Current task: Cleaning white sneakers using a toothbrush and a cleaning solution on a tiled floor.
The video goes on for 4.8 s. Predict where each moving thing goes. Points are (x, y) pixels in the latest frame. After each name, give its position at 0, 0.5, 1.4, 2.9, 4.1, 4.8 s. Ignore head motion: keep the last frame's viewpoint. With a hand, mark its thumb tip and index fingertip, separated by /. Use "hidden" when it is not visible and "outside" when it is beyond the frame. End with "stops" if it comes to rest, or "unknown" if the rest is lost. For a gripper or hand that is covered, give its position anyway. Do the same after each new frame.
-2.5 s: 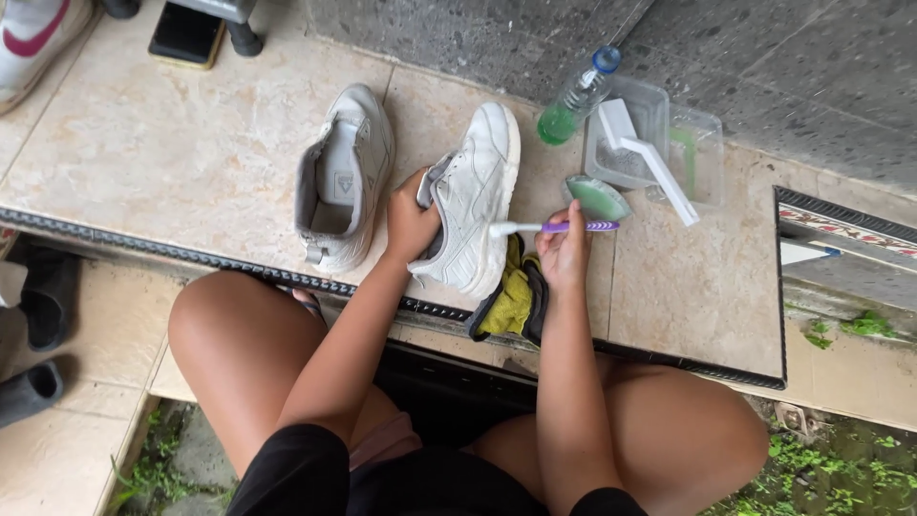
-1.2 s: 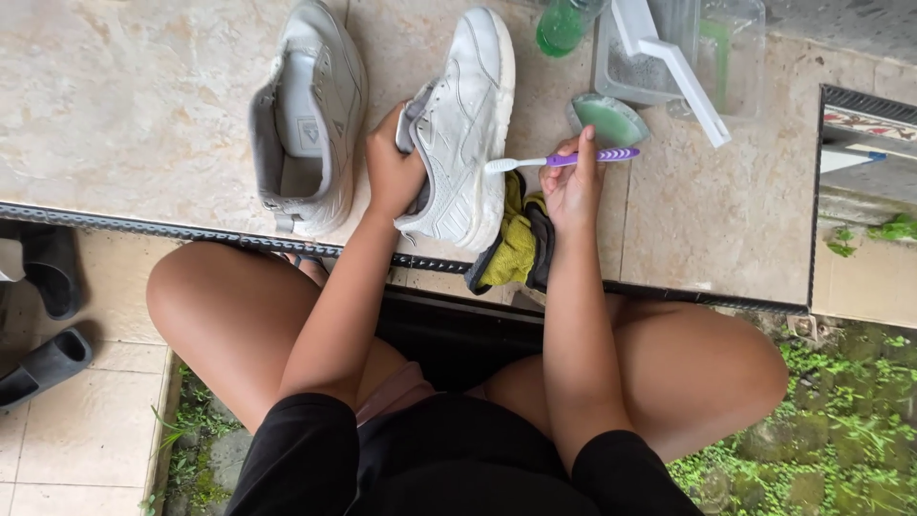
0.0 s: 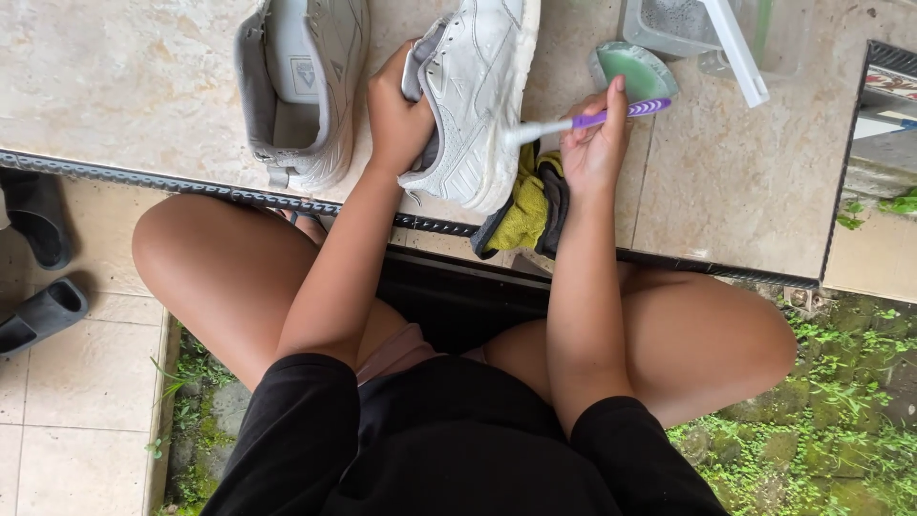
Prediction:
purple and white toothbrush: (586, 122) (581, 119) (572, 114) (566, 110) stops
right hand: (621, 82)/(593, 112) (613, 79)/(587, 113) (605, 76)/(572, 107) (591, 75)/(569, 102) (600, 76)/(566, 96) (603, 73)/(569, 94)

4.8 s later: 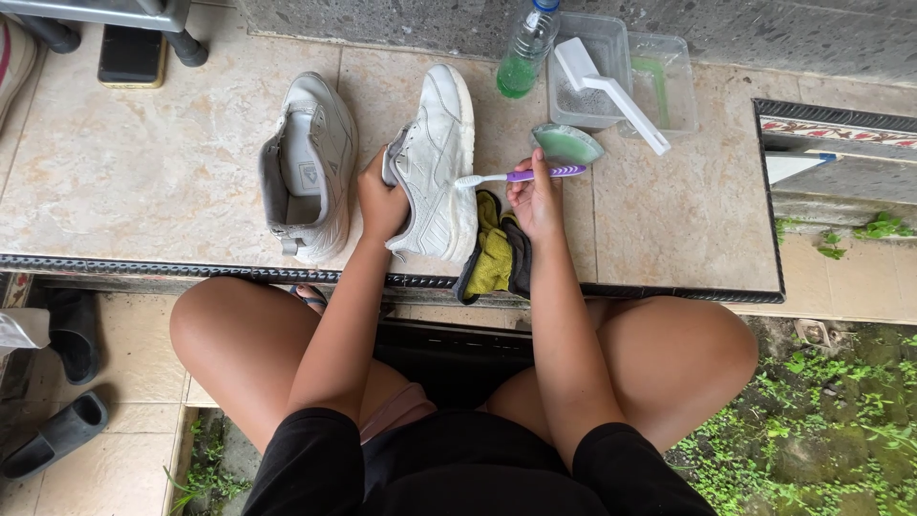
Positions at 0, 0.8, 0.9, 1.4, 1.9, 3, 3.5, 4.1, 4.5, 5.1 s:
purple and white toothbrush: (520, 176) (520, 176) (520, 175) (521, 175) (523, 176) (597, 172) (608, 177) (604, 175) (568, 165) (519, 165)
right hand: (540, 150)/(519, 168) (539, 149)/(518, 168) (540, 148)/(518, 167) (538, 149)/(518, 167) (541, 148)/(521, 168) (616, 158)/(593, 165) (623, 168)/(603, 166) (620, 165)/(599, 165) (591, 146)/(573, 161) (544, 151)/(532, 158)

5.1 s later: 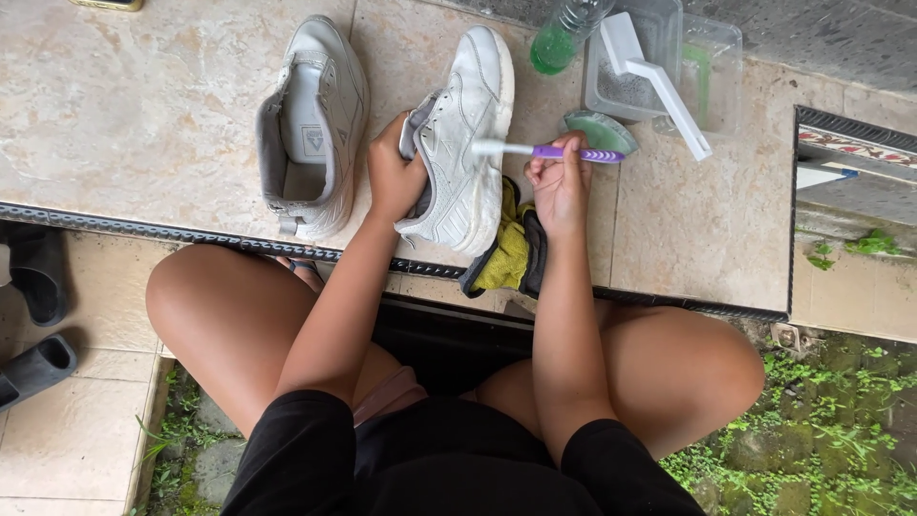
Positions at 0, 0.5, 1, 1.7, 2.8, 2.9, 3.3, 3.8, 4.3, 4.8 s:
purple and white toothbrush: (547, 152) (544, 148) (516, 170) (543, 148) (528, 164) (520, 170) (526, 172) (522, 171) (528, 166) (532, 166)
right hand: (578, 140)/(563, 146) (567, 137)/(553, 142) (534, 152)/(520, 158) (564, 141)/(547, 138) (544, 154)/(531, 157) (531, 162)/(520, 163) (548, 154)/(527, 160) (535, 161)/(522, 164) (543, 156)/(531, 158) (549, 153)/(539, 162)

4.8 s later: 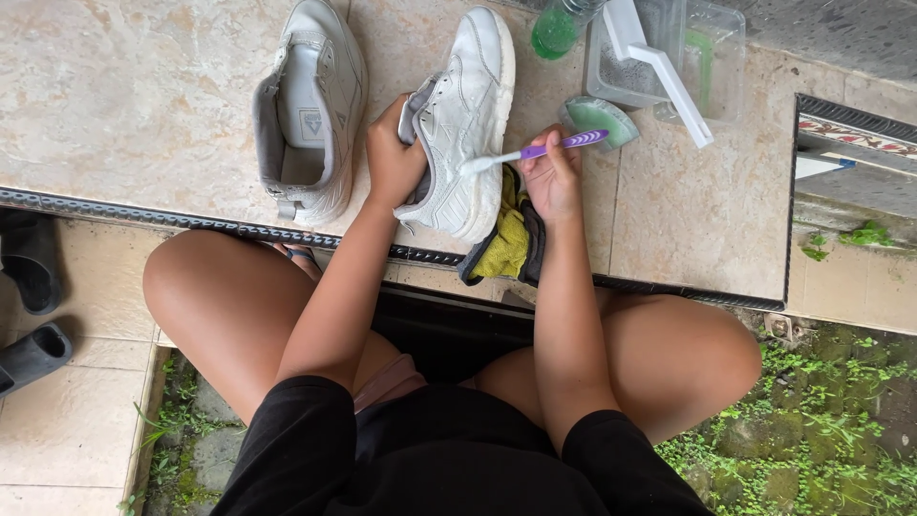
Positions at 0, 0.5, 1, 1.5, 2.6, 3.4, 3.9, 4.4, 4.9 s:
purple and white toothbrush: (533, 152) (525, 158) (528, 151) (534, 151) (523, 152) (517, 143) (509, 140) (518, 143) (507, 159)
left hand: (431, 111)/(418, 131) (430, 110)/(419, 129) (426, 118)/(427, 114) stops
right hand: (550, 138)/(540, 147) (539, 143)/(530, 150) (549, 135)/(537, 141) (553, 135)/(544, 140) (541, 137)/(535, 141) (555, 129)/(554, 131) (587, 127)/(558, 129) (595, 121)/(571, 128) (577, 121)/(558, 138)

